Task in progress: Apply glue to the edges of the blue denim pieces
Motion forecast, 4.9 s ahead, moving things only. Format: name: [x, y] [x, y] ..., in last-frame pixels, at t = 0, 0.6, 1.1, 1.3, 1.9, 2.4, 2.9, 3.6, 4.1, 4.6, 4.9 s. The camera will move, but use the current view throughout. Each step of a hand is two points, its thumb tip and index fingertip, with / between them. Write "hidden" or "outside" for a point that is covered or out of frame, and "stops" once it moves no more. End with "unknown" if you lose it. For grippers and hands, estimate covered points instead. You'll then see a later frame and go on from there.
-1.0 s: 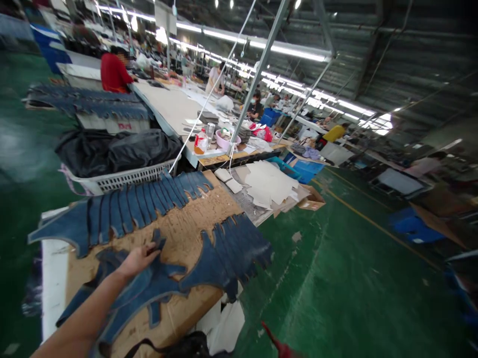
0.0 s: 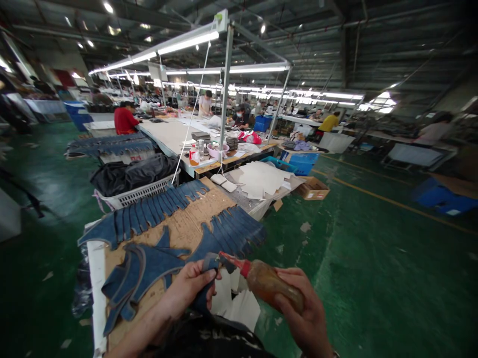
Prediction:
glue squeeze bottle with red nozzle: [272, 285] [269, 290] [282, 287] [279, 295] [273, 283] [271, 286] [284, 271] [290, 270] [272, 267] [256, 258] [280, 260]
curved blue denim piece: [205, 288] [210, 293] [203, 271] [200, 273] [205, 268] [205, 266] [204, 262] [245, 231] [231, 253] [235, 270] [223, 257]
left hand: [220, 271]/[217, 282] [229, 280]/[227, 286] [208, 273]/[221, 261] [207, 270]/[223, 258] [212, 266]/[224, 255] [212, 260]/[225, 249] [212, 231]/[221, 223] [248, 197]/[243, 195] [229, 248]/[227, 253] [245, 242]/[245, 253] [235, 234]/[238, 241]
right hand: [279, 294]/[279, 282] [275, 298]/[276, 286] [289, 286]/[285, 275] [287, 294]/[280, 285] [281, 281]/[276, 274] [280, 280]/[276, 273] [292, 265]/[285, 261] [313, 280]/[297, 259] [284, 262]/[272, 249] [268, 251]/[264, 243] [285, 258]/[288, 252]

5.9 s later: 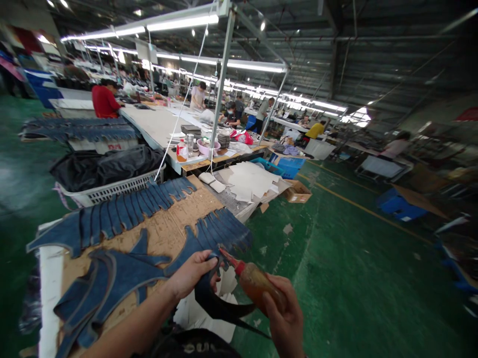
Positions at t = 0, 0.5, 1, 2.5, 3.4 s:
glue squeeze bottle with red nozzle: [261, 288] [277, 296] [280, 299] [262, 307] [261, 300]
curved blue denim piece: [209, 296] [210, 304] [207, 301] [192, 292] [180, 290]
left hand: [219, 259]/[219, 266] [224, 266]/[221, 272] [212, 267]/[223, 266] [194, 284]/[211, 275] [181, 276]/[196, 267]
right hand: [269, 294]/[270, 283] [283, 298]/[282, 287] [288, 298]/[284, 287] [271, 301]/[265, 293] [266, 293]/[262, 287]

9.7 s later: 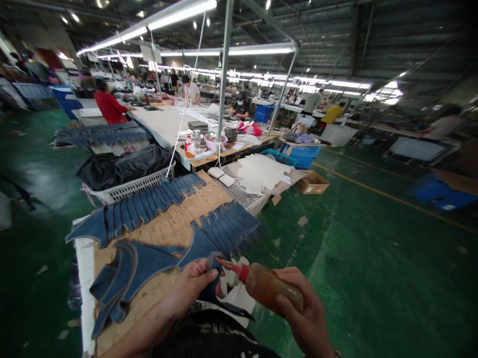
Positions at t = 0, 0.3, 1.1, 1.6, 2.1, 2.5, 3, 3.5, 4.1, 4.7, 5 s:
glue squeeze bottle with red nozzle: [272, 288] [273, 295] [276, 284] [273, 288] [270, 291] [271, 280] [270, 280] [266, 289] [272, 273] [276, 277] [279, 273]
curved blue denim piece: [211, 288] [210, 294] [196, 272] [191, 274] [190, 273] [193, 269] [195, 270] [192, 271] [185, 274] [225, 239] [226, 259]
left hand: [221, 272]/[219, 283] [225, 278]/[225, 283] [205, 273]/[218, 261] [202, 276]/[214, 264] [197, 270]/[209, 260] [196, 269]/[209, 259] [199, 271]/[211, 260] [197, 271]/[209, 263] [196, 231]/[202, 225] [225, 201]/[225, 198] [208, 224]/[210, 226]
right hand: [278, 293]/[278, 281] [280, 300]/[279, 286] [283, 281]/[277, 271] [278, 285]/[273, 276] [277, 290]/[271, 278] [276, 281]/[273, 270] [274, 279]/[271, 268] [274, 288]/[268, 277] [282, 266]/[273, 261] [294, 279]/[283, 260] [293, 266]/[282, 252]

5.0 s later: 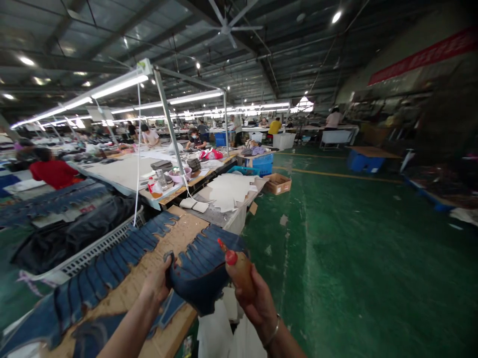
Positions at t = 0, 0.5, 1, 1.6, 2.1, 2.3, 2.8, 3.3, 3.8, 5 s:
glue squeeze bottle with red nozzle: [240, 275] [214, 286] [221, 265] [209, 266] [207, 265] [219, 268] [226, 271] [219, 276] [226, 275] [226, 290]
curved blue denim piece: [198, 286] [194, 285] [177, 297] [163, 296] [167, 307] [166, 305] [168, 315] [173, 309] [157, 301] [145, 305]
left hand: [173, 258]/[175, 259] [204, 286]/[204, 266] [187, 260]/[190, 264] [171, 263]/[175, 274] [172, 262]/[177, 272] [171, 262]/[178, 268] [173, 264]/[180, 271] [175, 266]/[181, 273] [161, 285]/[181, 284] [143, 295]/[162, 281]
right hand: [248, 264]/[241, 256] [217, 270]/[214, 266] [225, 254]/[225, 249] [214, 268]/[212, 260] [213, 273]/[211, 264] [225, 274]/[224, 265] [232, 275]/[231, 267] [223, 286]/[223, 274] [231, 270]/[232, 261] [232, 291]/[231, 281]

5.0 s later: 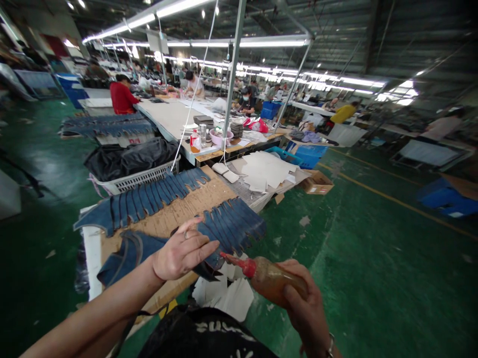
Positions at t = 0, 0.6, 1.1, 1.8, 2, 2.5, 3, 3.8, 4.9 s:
glue squeeze bottle with red nozzle: [275, 281] [276, 279] [272, 298] [273, 270] [263, 269] [223, 252] [236, 260] [215, 264] [251, 316]
curved blue denim piece: [203, 265] [202, 267] [198, 274] [196, 264] [196, 250] [205, 228] [209, 247] [196, 252] [199, 244]
left hand: [201, 253]/[220, 248] [200, 257]/[219, 250] [203, 258]/[220, 252] [204, 236]/[213, 232] [217, 224]/[215, 228] [224, 211]/[222, 207] [190, 251]/[208, 253] [200, 231]/[199, 232] [221, 262]/[227, 253]
right hand: [285, 288]/[282, 275] [284, 282]/[280, 272] [283, 301]/[275, 286] [279, 268]/[279, 259] [272, 266]/[267, 255] [227, 248]/[225, 230] [238, 251]/[230, 244] [219, 262]/[218, 265] [255, 308]/[252, 312]

